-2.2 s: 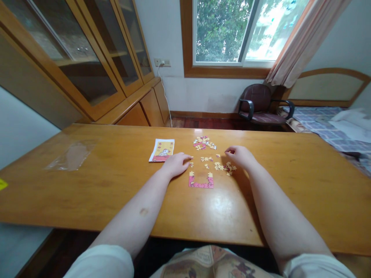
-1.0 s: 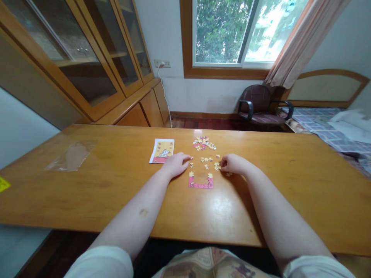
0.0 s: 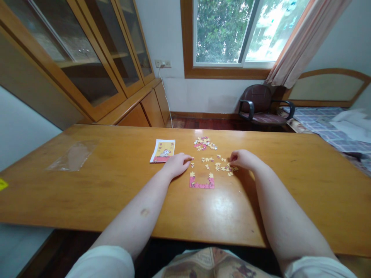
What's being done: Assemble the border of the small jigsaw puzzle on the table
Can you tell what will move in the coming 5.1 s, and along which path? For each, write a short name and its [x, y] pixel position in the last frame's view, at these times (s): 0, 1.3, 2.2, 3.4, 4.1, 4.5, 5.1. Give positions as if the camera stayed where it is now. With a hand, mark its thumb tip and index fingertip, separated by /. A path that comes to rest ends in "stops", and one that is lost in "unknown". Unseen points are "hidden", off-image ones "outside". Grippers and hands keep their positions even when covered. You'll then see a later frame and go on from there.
right hand: [231, 165]/[231, 164] [229, 168]/[231, 166] [232, 170]/[232, 169] [232, 163]/[231, 162] [224, 159]/[220, 159] [222, 159]/[220, 160] [218, 161]/[213, 161]

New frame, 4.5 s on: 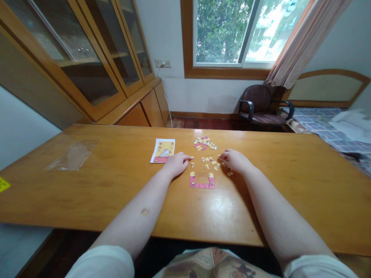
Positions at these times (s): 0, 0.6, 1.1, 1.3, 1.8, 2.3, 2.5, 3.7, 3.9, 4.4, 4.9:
right hand: [222, 159]/[220, 160] [218, 160]/[213, 161] [221, 158]/[221, 160] [224, 163]/[221, 163] [220, 169]/[214, 168] [218, 168]/[214, 167] [219, 169]/[214, 169] [219, 170]/[215, 168] [221, 169]/[214, 167] [220, 170]/[215, 168] [219, 170]/[216, 169]

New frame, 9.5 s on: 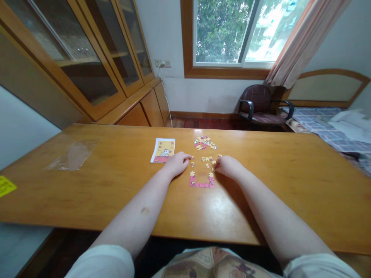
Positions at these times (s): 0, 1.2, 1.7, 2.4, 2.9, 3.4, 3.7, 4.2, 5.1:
yellow jigsaw piece: [214, 169] [208, 169] [201, 168] [199, 172] stops
left hand: [187, 160]/[192, 159] [190, 163]/[194, 162] [193, 177]/[193, 173] [188, 160]/[189, 161] [187, 163]/[191, 164] [189, 163]/[195, 161] [186, 159]/[190, 156] [187, 161]/[192, 159] [192, 167]/[196, 168]
right hand: [219, 170]/[216, 169] [212, 172]/[212, 172] [207, 170]/[204, 169] [200, 170]/[201, 172] [206, 172]/[208, 172] [206, 167]/[205, 164] [203, 169]/[203, 164] [200, 170]/[198, 162] [199, 176]/[201, 174]

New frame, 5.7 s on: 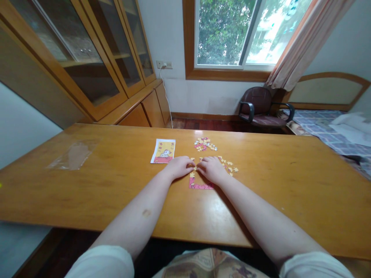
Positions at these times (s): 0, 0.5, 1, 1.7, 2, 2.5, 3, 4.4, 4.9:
left hand: [194, 169]/[195, 168] [196, 170]/[196, 169] [192, 168]/[194, 168] [193, 176]/[195, 176] [194, 177]/[196, 175] [192, 168]/[194, 167] [192, 166]/[195, 161] [191, 163]/[194, 161] [191, 163]/[194, 160]
right hand: [197, 169]/[199, 168] [225, 149]/[224, 152] [226, 151]/[225, 154] [227, 163]/[226, 163] [227, 166]/[224, 165] [221, 164]/[217, 163] [214, 162]/[209, 159] [213, 166]/[206, 164] [209, 164]/[205, 165]

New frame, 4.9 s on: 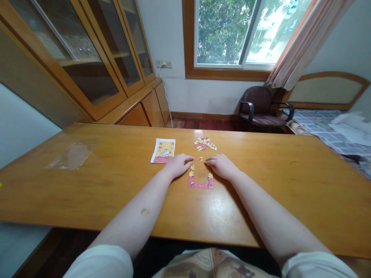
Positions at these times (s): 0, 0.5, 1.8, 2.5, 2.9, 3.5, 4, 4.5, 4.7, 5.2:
yellow jigsaw piece: hidden [211, 164] [216, 170] [213, 172] [212, 169] stops
left hand: [191, 163]/[194, 160] [191, 163]/[194, 160] [206, 177]/[207, 176] [206, 177]/[208, 177] [209, 189]/[211, 189] [210, 189]/[211, 189] [194, 164]/[196, 164] [190, 162]/[193, 161] stops
right hand: [209, 164]/[204, 165] [212, 165]/[210, 165] [218, 177]/[221, 175] [215, 177]/[219, 176] [217, 175]/[214, 174] [216, 177]/[215, 177] [230, 154]/[228, 153] [226, 154]/[223, 154] [221, 156]/[222, 155] [225, 159]/[226, 161]

